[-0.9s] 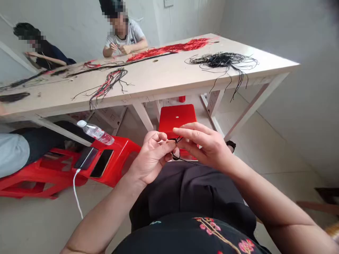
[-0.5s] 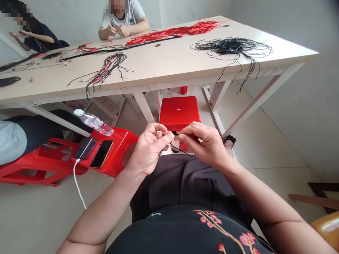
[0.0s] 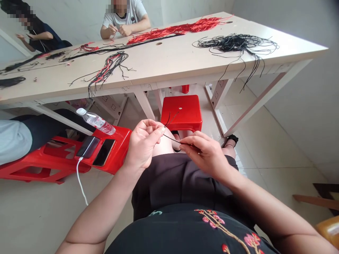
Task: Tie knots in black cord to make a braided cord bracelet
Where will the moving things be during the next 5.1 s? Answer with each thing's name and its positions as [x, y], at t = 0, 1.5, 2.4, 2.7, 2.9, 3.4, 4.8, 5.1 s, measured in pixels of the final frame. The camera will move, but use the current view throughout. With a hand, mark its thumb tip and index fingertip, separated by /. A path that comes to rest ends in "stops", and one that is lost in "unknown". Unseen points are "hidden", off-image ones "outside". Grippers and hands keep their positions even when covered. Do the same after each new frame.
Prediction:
black cord: [171, 138] [178, 143] [182, 141] [183, 142] [182, 142] [182, 141] [181, 146] [181, 150]
left hand: [166, 130]/[156, 127] [176, 142]/[166, 140] [182, 140]/[172, 139] [183, 140]/[172, 138] [183, 139]/[172, 138] [183, 142]/[173, 139] [182, 145]/[166, 141] [183, 149]/[170, 142]

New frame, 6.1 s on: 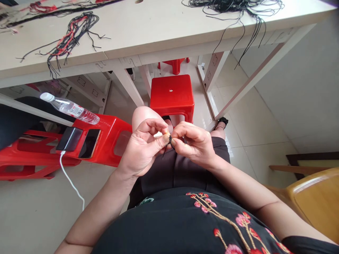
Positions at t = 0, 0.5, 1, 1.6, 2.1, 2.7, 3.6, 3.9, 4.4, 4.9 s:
black cord: [170, 140] [172, 142] [169, 142] [168, 139] [168, 142] [166, 142] [165, 134] [166, 138] [169, 134] [166, 140]
left hand: [175, 138]/[165, 130] [175, 140]/[167, 131] [171, 139]/[162, 129] [167, 137]/[168, 135] [168, 138]/[167, 140] [160, 137]/[161, 141] [158, 134]/[158, 139] [162, 137]/[161, 142] [162, 139]/[161, 141] [165, 141]/[167, 146]
right hand: [173, 140]/[176, 146] [178, 140]/[177, 146] [173, 139]/[177, 145] [174, 137]/[174, 143] [175, 144]/[178, 145] [169, 145]/[175, 145] [173, 137]/[169, 130] [170, 137]/[169, 133] [183, 118]/[180, 124] [170, 141]/[165, 141]

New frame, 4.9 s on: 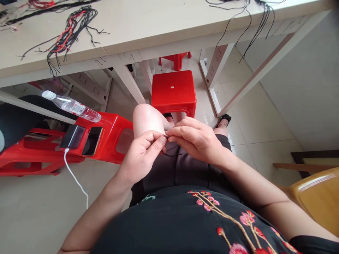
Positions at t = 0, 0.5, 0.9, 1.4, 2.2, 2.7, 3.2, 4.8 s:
black cord: [166, 137] [168, 139] [164, 146] [171, 144] [173, 145] [154, 125] [159, 126] [154, 123]
left hand: [165, 138]/[168, 144] [168, 140]/[172, 146] [159, 143]/[154, 163] [160, 144]/[163, 132] [169, 144]/[170, 149] [151, 117]/[153, 120] [151, 116]/[152, 120] unknown
right hand: [171, 138]/[165, 138] [172, 139]/[165, 138] [173, 144]/[171, 149] [177, 140]/[172, 146] [179, 141]/[180, 149] [159, 130]/[163, 135] [167, 129]/[169, 135] [232, 108]/[223, 102]

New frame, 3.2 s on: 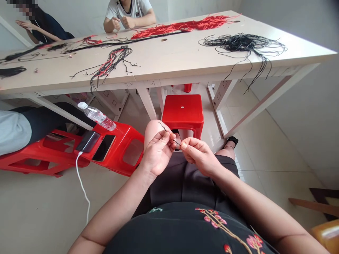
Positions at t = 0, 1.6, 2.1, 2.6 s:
black cord: [175, 140] [169, 137] [134, 145] [117, 143]
right hand: [182, 144]/[182, 150] [240, 133]/[231, 127] [246, 132]/[242, 127] [198, 144]/[188, 144]

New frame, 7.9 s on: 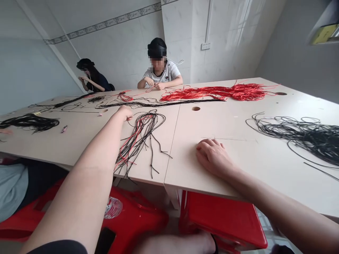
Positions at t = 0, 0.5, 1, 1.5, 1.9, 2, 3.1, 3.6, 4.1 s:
clear plastic water bottle: [113, 208] [113, 208] [113, 208] [113, 208] [102, 211] [101, 213] outside outside outside

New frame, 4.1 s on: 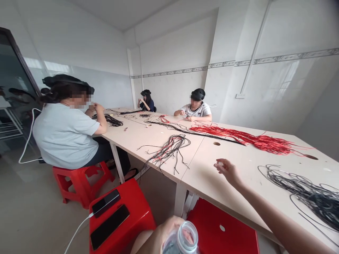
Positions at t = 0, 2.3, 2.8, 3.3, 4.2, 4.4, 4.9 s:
clear plastic water bottle: [183, 241] hidden [205, 220] [190, 217] [186, 207] [189, 214] [189, 218]

